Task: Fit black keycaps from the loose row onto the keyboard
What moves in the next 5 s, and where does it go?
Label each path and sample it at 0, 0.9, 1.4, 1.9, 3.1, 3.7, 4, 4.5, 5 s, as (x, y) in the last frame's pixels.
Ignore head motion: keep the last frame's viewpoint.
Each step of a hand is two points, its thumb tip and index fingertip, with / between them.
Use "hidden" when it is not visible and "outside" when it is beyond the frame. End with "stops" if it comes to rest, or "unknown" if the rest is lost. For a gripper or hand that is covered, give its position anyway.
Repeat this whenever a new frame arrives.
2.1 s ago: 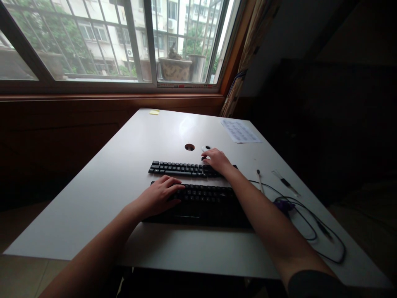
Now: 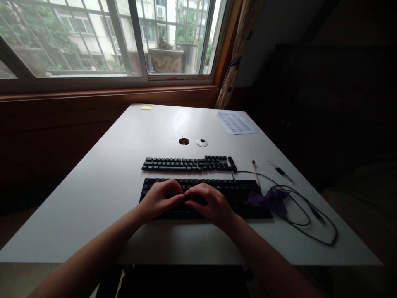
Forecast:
wide black keycap: (185, 197) (187, 196) (186, 193) (184, 195) (185, 196) (188, 194) (188, 194) (188, 195) (221, 186)
left hand: (185, 198)/(181, 197) (185, 198)/(182, 194) (182, 197)/(179, 192) (183, 197)/(179, 194) (185, 199)/(180, 195) (185, 198)/(185, 195) (185, 200)/(184, 195) (182, 199)/(184, 195) (179, 191)/(181, 190)
right hand: (188, 205)/(189, 194) (190, 202)/(193, 188) (193, 199)/(190, 190) (190, 204)/(183, 191) (192, 201)/(185, 193) (192, 199)/(188, 191) (191, 200)/(189, 192) (192, 199)/(188, 193) (220, 189)/(218, 184)

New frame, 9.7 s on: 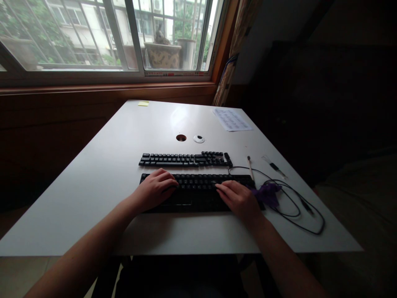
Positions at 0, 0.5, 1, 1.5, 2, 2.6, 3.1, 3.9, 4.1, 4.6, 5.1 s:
left hand: (174, 188)/(179, 187) (174, 188)/(178, 187) (174, 187)/(178, 187) (172, 185)/(177, 184) (165, 189)/(172, 175) stops
right hand: (221, 191)/(215, 186) (221, 192)/(215, 189) (219, 194)/(214, 191) (226, 192)/(221, 186) (218, 206)/(215, 191) (222, 203)/(217, 192) stops

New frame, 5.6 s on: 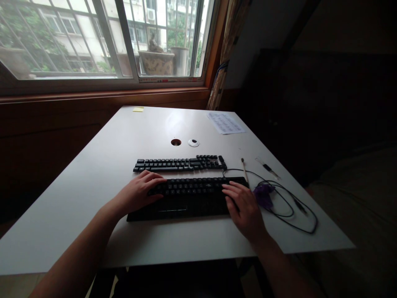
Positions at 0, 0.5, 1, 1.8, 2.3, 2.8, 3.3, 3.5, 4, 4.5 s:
small black keycap: hidden hidden hidden (197, 156) (197, 156) (197, 156) (197, 156) (197, 156) (195, 154) (178, 165)
left hand: (161, 194)/(167, 182) (161, 195)/(168, 182) (161, 194)/(168, 182) (161, 195)/(168, 183) (161, 195)/(168, 183) (161, 195)/(168, 183) (161, 195)/(168, 183) (161, 195)/(168, 183) (161, 195)/(168, 183) (163, 188)/(169, 170)
right hand: (228, 199)/(222, 192) (250, 195)/(250, 196) (279, 185)/(278, 184) (221, 202)/(211, 194) (221, 199)/(212, 193) (208, 160)/(202, 158) (202, 157)/(197, 156) (202, 154)/(196, 152) (197, 156)/(193, 153) (181, 170)/(182, 161)

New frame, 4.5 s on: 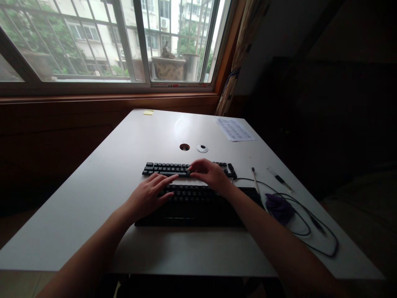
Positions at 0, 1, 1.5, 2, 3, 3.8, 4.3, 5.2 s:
small black keycap: (189, 171) (215, 181) (230, 199) (230, 200) (230, 200) (231, 200) (230, 200) (229, 202)
left hand: (172, 194)/(178, 176) (173, 198)/(183, 188) (175, 199)/(183, 190) stops
right hand: (190, 176)/(192, 167) (216, 186)/(217, 178) (234, 203)/(229, 199) (233, 203)/(227, 201) (233, 203)/(231, 198) (234, 202)/(233, 198) (232, 202)/(230, 200) (233, 207)/(226, 201)

